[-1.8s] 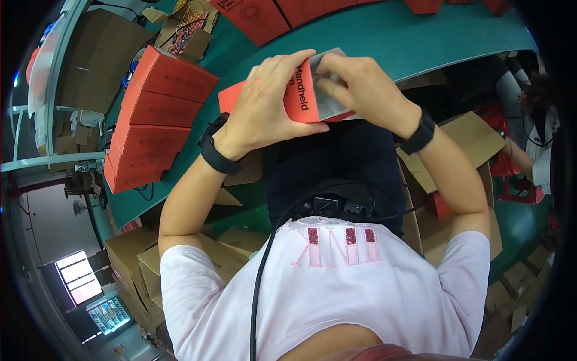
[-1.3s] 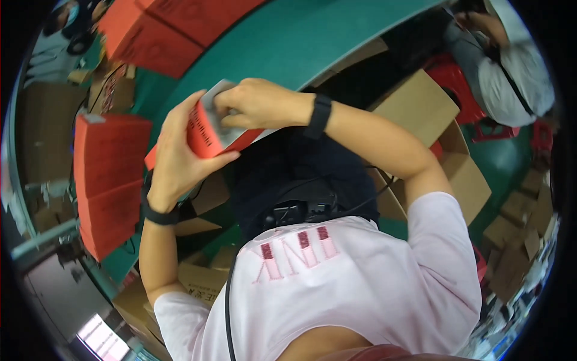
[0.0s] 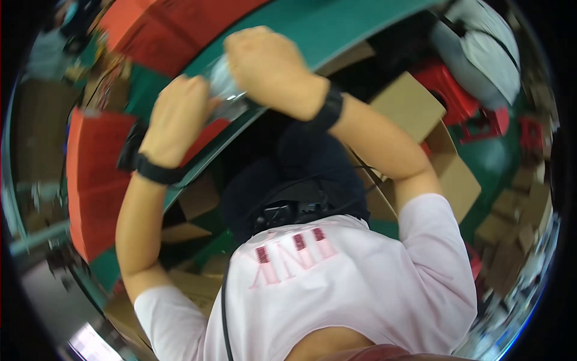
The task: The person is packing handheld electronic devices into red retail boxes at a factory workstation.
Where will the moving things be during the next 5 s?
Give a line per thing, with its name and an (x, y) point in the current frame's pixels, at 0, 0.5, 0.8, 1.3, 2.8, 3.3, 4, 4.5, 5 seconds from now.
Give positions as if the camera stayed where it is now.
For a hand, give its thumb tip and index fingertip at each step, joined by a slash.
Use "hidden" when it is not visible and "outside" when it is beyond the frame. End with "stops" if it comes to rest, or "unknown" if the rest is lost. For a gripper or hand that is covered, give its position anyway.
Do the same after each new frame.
grey handheld fan in white bag: (224, 79) (226, 73) (223, 78) (156, 61) (192, 95) (209, 85) (212, 88) (207, 89) (204, 92)
clear plastic tray: (229, 101) (219, 100) (228, 97) (224, 85) (227, 71) (227, 71) (227, 71) hidden hidden
left hand: (216, 102)/(202, 98) (211, 104)/(200, 88) (219, 93)/(195, 97) (169, 73)/(158, 52) (131, 89)/(150, 58) (107, 123)/(136, 72) (161, 60)/(177, 46) (142, 53)/(163, 33) (127, 55)/(153, 30)
right hand: (234, 58)/(239, 52) (223, 97)/(248, 38) (226, 117)/(254, 40) (230, 111)/(249, 37) (233, 121)/(216, 106) (247, 115)/(231, 103) (258, 110)/(238, 107) (256, 125)/(234, 101) (252, 127)/(235, 95)

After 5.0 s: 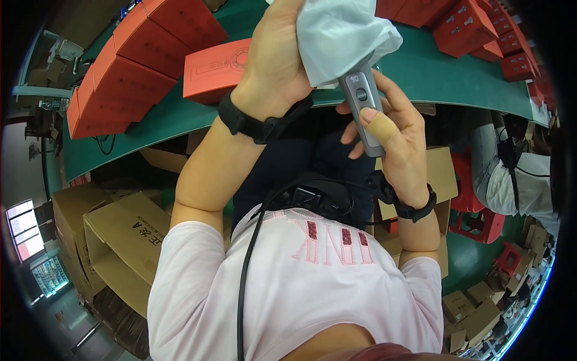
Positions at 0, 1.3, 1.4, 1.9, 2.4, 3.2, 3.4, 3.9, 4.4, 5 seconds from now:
grey handheld fan in white bag: (350, 54) (365, 66) (365, 64) (363, 70) (364, 74) (380, 93) (374, 102) (371, 104) (373, 105) (397, 102)
left hand: outside outside outside outside/(366, 3) outside (307, 37)/(336, 35) (308, 44)/(335, 44) (306, 44)/(330, 40) (310, 47)/(328, 47) (385, 77)/(379, 60)
right hand: (368, 110)/(354, 74) (365, 126)/(350, 83) (369, 123)/(349, 87) (368, 125)/(346, 97) (367, 131)/(348, 100) (411, 147)/(382, 119) (408, 157)/(385, 125) (401, 162)/(386, 122) (410, 158)/(400, 114) (399, 148)/(448, 103)

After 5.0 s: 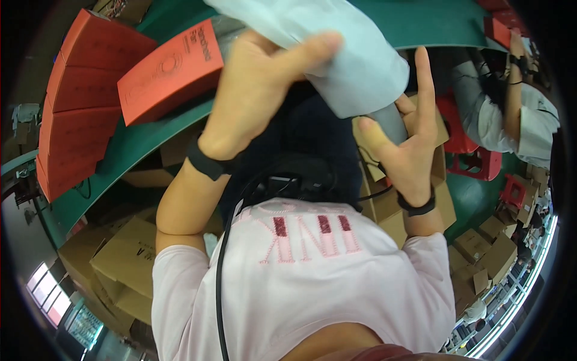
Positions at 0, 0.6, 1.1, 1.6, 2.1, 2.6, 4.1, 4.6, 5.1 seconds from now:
red Handheld Fan box: (171, 72) (171, 72) (171, 72) (171, 72) (171, 72) (171, 72) hidden (109, 2) outside
grey handheld fan in white bag: (352, 63) (426, 51) (412, 44) (458, 29) (459, 16) hidden (462, 18) stops
clear plastic tray: (229, 32) (229, 32) (229, 32) (229, 32) (229, 32) (229, 32) hidden outside outside
red Handheld Fan box: (106, 43) (106, 43) (106, 43) (106, 43) (106, 43) (106, 43) (106, 43) (106, 43) (80, 36)
left hand: (325, 39)/(318, 20) (463, 87)/(454, 89) (453, 66)/(449, 67) (499, 128)/(485, 105) (218, 231)/(230, 154) (187, 177)/(170, 130) (90, 162)/(62, 112) (134, 152)/(126, 124) (160, 160)/(92, 110)
right hand: (366, 116)/(416, 50) (447, 90)/(465, 79) (450, 107)/(481, 83) (470, 34)/(463, 34) (467, 26)/(493, 30) outside unknown

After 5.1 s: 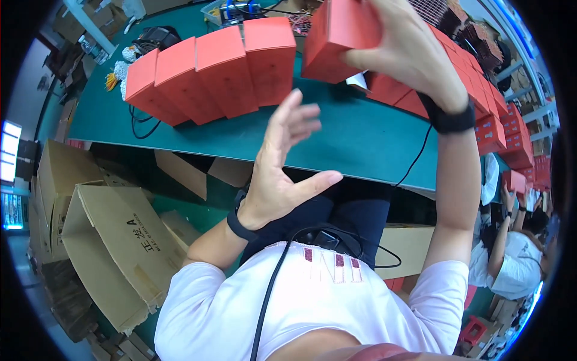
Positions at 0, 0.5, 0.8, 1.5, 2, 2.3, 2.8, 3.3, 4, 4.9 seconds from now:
red Handheld Fan box: (348, 42) (361, 57) stops
red Handheld Fan box: (338, 41) (385, 143) (371, 155) (364, 149) (368, 148) (364, 151) (366, 150) (356, 144) (341, 134) (331, 131)
grey handheld fan in white bag: hidden hidden hidden hidden (393, 164) (394, 167) hidden hidden (404, 144) (428, 123)
left hand: (337, 179)/(299, 94) (396, 178)/(425, 118) (397, 186)/(423, 151) (378, 181)/(407, 144) (377, 186)/(406, 136) (375, 186)/(406, 140) (376, 181)/(403, 134) (373, 175)/(399, 130) (367, 165)/(384, 115) (393, 160)/(390, 125)
right hand: (351, 53)/outside (422, 177)/(421, 131) (414, 177)/(408, 158) (410, 178)/(405, 156) (407, 191)/(398, 184) (388, 186)/(402, 149) (399, 158)/(397, 147) (386, 159)/(383, 150) (445, 145)/(439, 144) (458, 107)/(454, 97)

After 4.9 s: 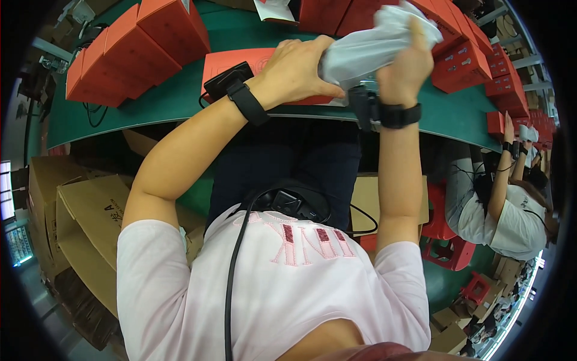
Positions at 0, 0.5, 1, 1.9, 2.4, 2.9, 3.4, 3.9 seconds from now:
red Handheld Fan box: (257, 74) (215, 75) stops
grey handheld fan in white bag: (377, 47) (384, 58) (351, 81) (318, 76) (305, 80) (306, 82) (313, 77) (346, 58)
left hand: (339, 95)/(330, 57) (324, 43)/(337, 41) (277, 54)/(290, 47) (190, 11)/(218, 11) (234, 22)/(289, 20) (255, 5)/(298, 8) outside (372, 71)/(382, 69)
right hand: (411, 23)/(406, 15) (478, 72)/(462, 44) (447, 105)/(437, 88) (366, 140)/(354, 115) (335, 124)/(321, 106) (343, 134)/(332, 92) (344, 129)/(346, 85) (402, 102)/(389, 70)

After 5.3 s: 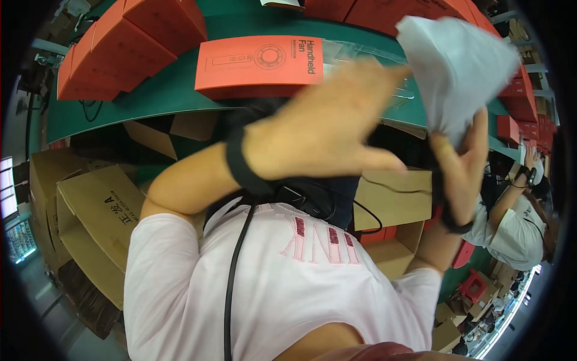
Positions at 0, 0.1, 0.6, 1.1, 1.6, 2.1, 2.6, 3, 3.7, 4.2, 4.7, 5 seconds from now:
red Handheld Fan box: (260, 66) (260, 66) (262, 63) (261, 67) (279, 63) (376, 46) (350, 54) (371, 52) (462, 68) (467, 65) stops
grey handheld fan in white bag: (453, 77) (418, 58) (354, 71) (351, 76) (358, 65) (355, 47) hidden hidden hidden hidden hidden hidden
clear plastic tray: (374, 70) (374, 70) (374, 70) (359, 83) (362, 76) hidden hidden hidden hidden hidden hidden hidden
red Handheld Fan box: (167, 23) (167, 23) (167, 23) (167, 23) (167, 23) (167, 23) (167, 23) (167, 23) (167, 23) (168, 9) (267, 64) (290, 89)
left hand: (388, 155)/(404, 70) (339, 110)/(351, 34) (320, 95)/(330, 41) (316, 101)/(339, 56) (303, 90)/(310, 28) (384, 95)/outside (380, 98)/outside (375, 107)/(335, 20) (306, 136)/(307, 115) (276, 130)/(265, 86) (306, 106)/(314, 8) (327, 116)/(355, 62)
right hand: (437, 133)/(451, 94) (450, 121)/(444, 79) (393, 89)/(365, 55) (387, 87)/(387, 70) (369, 70)/(364, 71) (382, 55)/outside (366, 68)/(370, 26) (341, 86)/(387, 16) (476, 69)/(475, 21) (184, 4)/outside (347, 89)/(350, 24) (355, 98)/(349, 70)

